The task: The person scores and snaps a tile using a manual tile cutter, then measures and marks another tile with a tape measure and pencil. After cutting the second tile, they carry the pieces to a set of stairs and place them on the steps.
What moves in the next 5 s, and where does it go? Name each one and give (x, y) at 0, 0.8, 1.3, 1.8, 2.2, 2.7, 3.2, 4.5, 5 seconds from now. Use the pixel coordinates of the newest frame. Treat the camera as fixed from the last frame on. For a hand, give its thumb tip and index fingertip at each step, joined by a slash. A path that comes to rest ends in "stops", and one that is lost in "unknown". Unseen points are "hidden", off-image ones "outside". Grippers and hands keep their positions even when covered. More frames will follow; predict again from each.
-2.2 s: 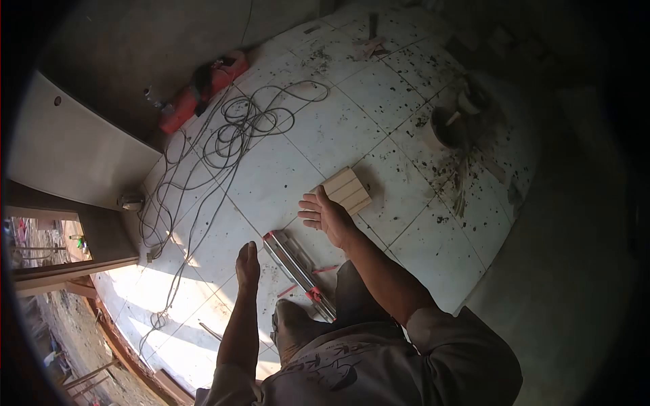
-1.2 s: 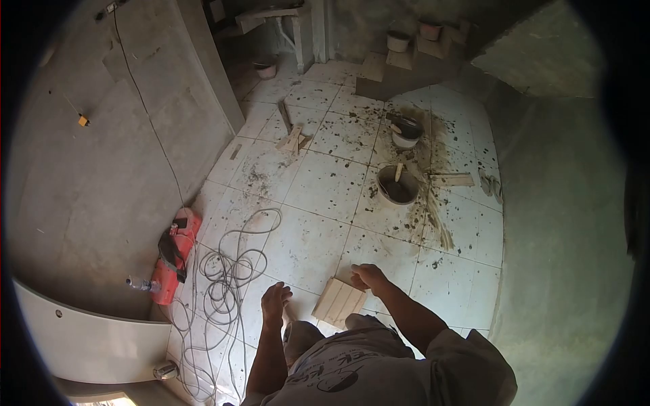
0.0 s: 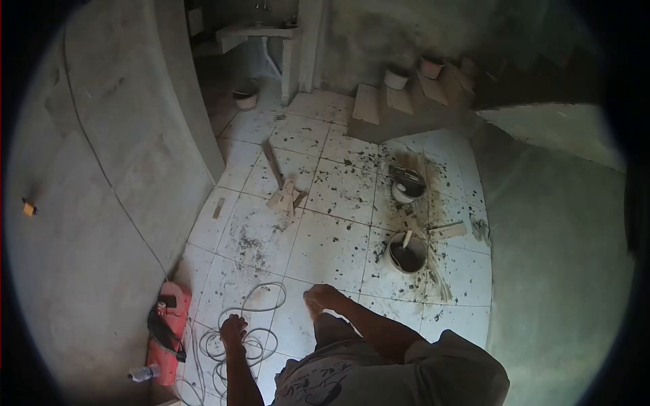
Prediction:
left hand: (234, 315)/(239, 316) (321, 172)/(324, 177) (392, 113)/(393, 120) (403, 179)/(397, 184) (394, 218)/(388, 221) (396, 254)/(391, 256) (395, 267)/(389, 268) (376, 147)/(371, 153) (348, 98)/(347, 104)
right hand: (304, 296)/(310, 301) (386, 198)/(384, 204) (402, 202)/(403, 202) (405, 224)/(404, 225) (380, 256)/(372, 255) (372, 294)/(361, 291) (376, 298)/(367, 293) (396, 143)/(391, 148) (371, 111)/(368, 115)

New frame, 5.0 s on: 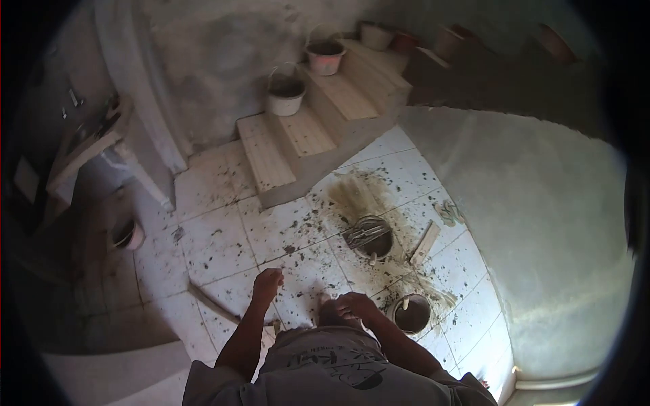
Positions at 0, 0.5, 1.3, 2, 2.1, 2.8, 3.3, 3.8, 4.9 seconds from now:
left hand: (281, 272)/(282, 274) (232, 220)/(233, 222) (219, 107)/(221, 112) (219, 116)/(220, 121) (220, 108)/(221, 113) (236, 101)/(236, 107) (228, 103)/(229, 109) (232, 102)/(234, 108) (244, 108)/(245, 115)
right hand: (342, 299)/(339, 302) (260, 211)/(261, 212) (236, 129)/(235, 135) (226, 110)/(228, 118) (226, 111)/(229, 118) (235, 109)/(240, 117) (234, 119)/(238, 118) (235, 119)/(238, 120) (267, 135)/(269, 135)

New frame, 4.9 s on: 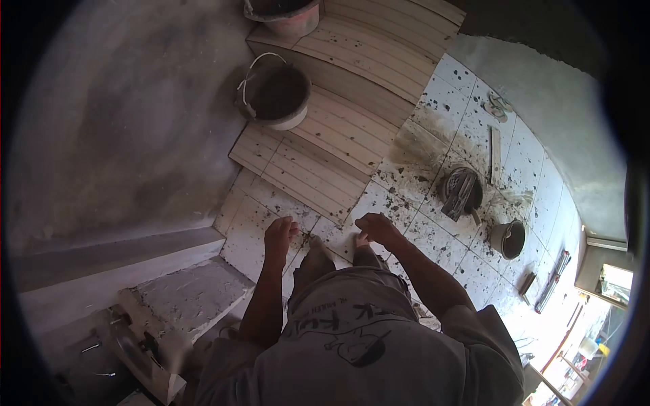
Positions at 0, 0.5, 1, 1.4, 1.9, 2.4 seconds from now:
left hand: (288, 219)/(292, 220) (255, 205)/(261, 206) (235, 200)/(241, 201) (239, 166)/(246, 169) (257, 40)/(263, 51) outside
right hand: (360, 233)/(358, 227) (323, 223)/(322, 218) (289, 229)/(289, 219) (292, 200)/(289, 188) (319, 40)/(322, 42) outside/(379, 6)

